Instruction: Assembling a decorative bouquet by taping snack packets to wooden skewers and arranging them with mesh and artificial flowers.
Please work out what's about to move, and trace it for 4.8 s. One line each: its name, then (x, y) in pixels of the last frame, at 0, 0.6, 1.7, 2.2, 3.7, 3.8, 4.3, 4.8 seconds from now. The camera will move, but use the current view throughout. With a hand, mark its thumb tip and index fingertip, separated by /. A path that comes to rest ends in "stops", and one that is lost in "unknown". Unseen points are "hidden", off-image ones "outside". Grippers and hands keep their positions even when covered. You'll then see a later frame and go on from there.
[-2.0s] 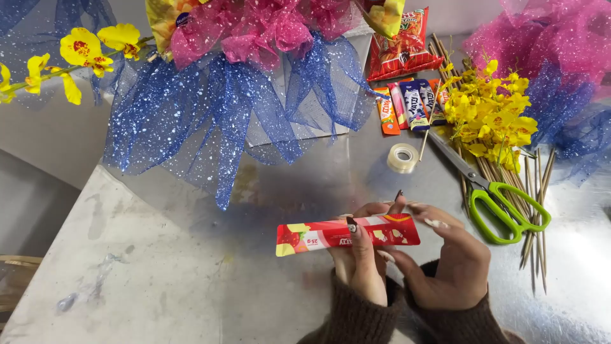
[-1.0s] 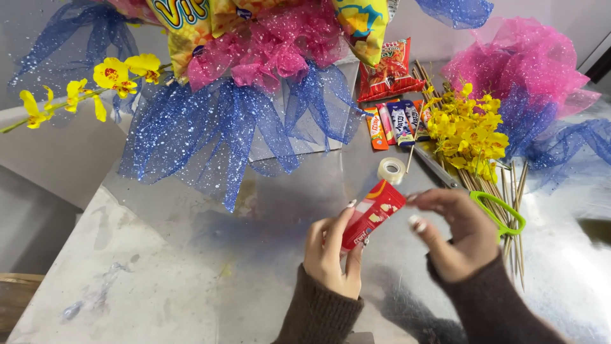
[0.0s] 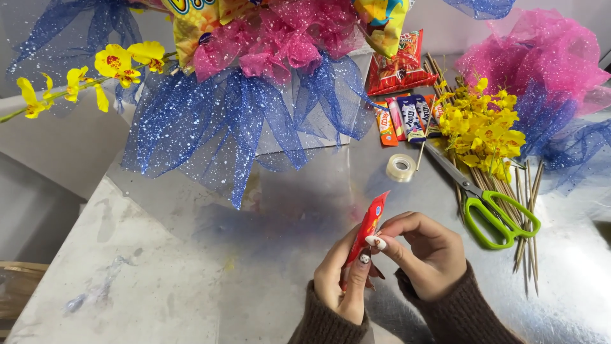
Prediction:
red snack stick packet: (363, 239) (354, 240) outside outside (259, 270) (269, 270) (288, 265) (289, 262)
short clear tape piece: hidden (365, 239) (80, 295) (89, 277) hidden hidden hidden hidden
left hand: (365, 253)/(369, 221) (353, 250)/(363, 226) outside outside/(91, 343) (245, 287)/(251, 264) (254, 285)/(262, 264) (274, 279)/(279, 268) (283, 271)/(277, 269)
right hand: (378, 242)/(382, 237) (376, 245)/(383, 233) (88, 288)/(92, 285) (101, 283)/(95, 271) (279, 250)/(268, 247) (287, 249)/(278, 249) (305, 247)/(293, 248) (313, 262)/(305, 226)

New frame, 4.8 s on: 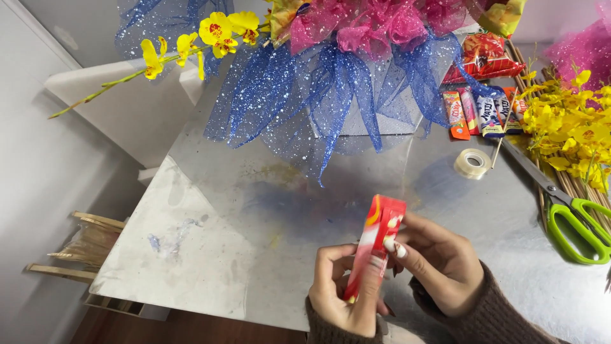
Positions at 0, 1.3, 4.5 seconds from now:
red snack stick packet: (374, 248) (420, 247) (420, 213)
green-handled scissors: hidden (567, 202) (460, 287)
left hand: (375, 257)/(362, 254) (397, 245)/(413, 232) (409, 208)/(428, 187)
right hand: (399, 252)/(389, 214) (572, 237)/(593, 200) (462, 336)/(444, 311)

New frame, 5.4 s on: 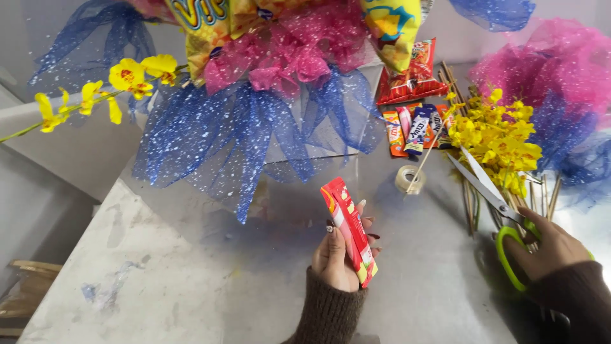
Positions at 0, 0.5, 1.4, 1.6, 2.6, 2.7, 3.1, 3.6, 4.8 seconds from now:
red snack stick packet: (349, 231) (381, 233) (419, 247) (421, 252) (403, 245) (400, 244) (393, 245) (390, 248) (386, 232)
green-handled scissors: (514, 216) (501, 209) stops
left hand: (333, 231)/(358, 210) (370, 228)/(388, 210) (407, 249)/(416, 281) (410, 254)/(428, 279) (387, 249)/(407, 263) (386, 250)/(403, 257) (392, 258)/(388, 228) (383, 259)/(382, 230) (391, 253)/(383, 231)
right hand: (504, 240)/(520, 211) (487, 229)/(509, 194) (427, 265)/(437, 251) (428, 269)/(435, 248) (419, 247)/(407, 252) (414, 246)/(405, 250) (408, 240)/(405, 251) (412, 244)/(404, 254) (413, 238)/(399, 245)

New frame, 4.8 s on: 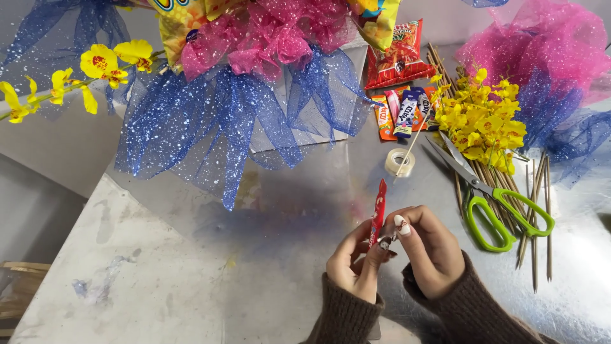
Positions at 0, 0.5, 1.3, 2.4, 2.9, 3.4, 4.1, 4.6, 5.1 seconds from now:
red snack stick packet: (377, 220) (372, 235) (354, 236) (347, 253) (334, 244) (310, 242) (188, 307) outside outside
long clear tape strip: (390, 232) (384, 232) (374, 240) (381, 236) (375, 242) (404, 219) (193, 252) (96, 274) hidden
left hand: (382, 240)/(375, 219) (364, 238)/(378, 220) (350, 228)/(360, 230) (323, 228)/(358, 240) (338, 228)/(347, 213) (299, 225)/(323, 205) (155, 294)/(194, 259) outside/(118, 307) outside/(120, 295)
right hand: (404, 225)/(390, 232) (401, 229)/(390, 235) (392, 240)/(380, 241) (414, 230)/(407, 240) (406, 235)/(399, 244) (424, 211)/(422, 217) (194, 231)/(194, 245) (90, 264)/(98, 264) (114, 262)/(100, 248)

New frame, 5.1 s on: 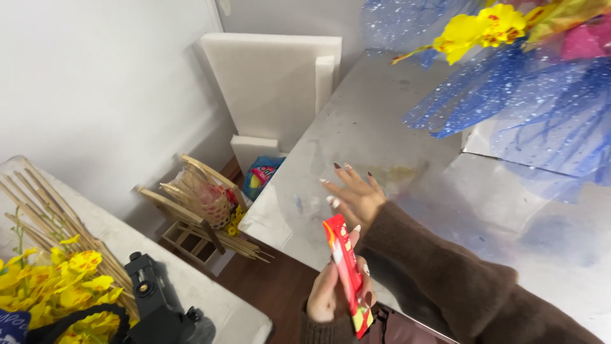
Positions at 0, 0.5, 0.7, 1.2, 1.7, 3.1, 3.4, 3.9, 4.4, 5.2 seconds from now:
red snack stick packet: (347, 275) (511, 283) (574, 292) outside outside outside outside outside outside outside
left hand: (335, 263)/(358, 232) (523, 279)/(501, 254) (593, 294)/(570, 264) outside outside outside outside outside outside outside
right hand: (336, 201)/(325, 183) (541, 258)/(527, 245) (603, 294)/(592, 266) outside outside outside outside outside outside outside

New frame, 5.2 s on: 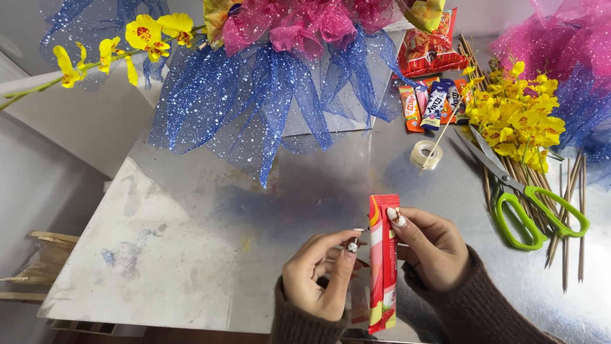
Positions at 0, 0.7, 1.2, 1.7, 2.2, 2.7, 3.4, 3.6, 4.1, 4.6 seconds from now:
red snack stick packet: (383, 263) (382, 263) (379, 268) (376, 262) (369, 252) (366, 249) (364, 247) (363, 248) (363, 253) (365, 260)
left hand: (349, 248)/(358, 233) (373, 261)/(373, 229) (367, 258)/(369, 234) (362, 257)/(367, 233) (360, 255)/(359, 235) (360, 253)/(356, 229) (353, 247)/(353, 237) (353, 249)/(352, 239) (352, 251)/(354, 243) (354, 248)/(358, 258)
right hand: (397, 222)/(381, 213) (397, 225)/(378, 217) (395, 230)/(377, 222) (391, 232)/(381, 195) (378, 262)/(395, 205) (377, 264)/(410, 214) (379, 262)/(400, 223) (380, 265)/(393, 229) (381, 267)/(391, 233) (375, 265)/(383, 235)

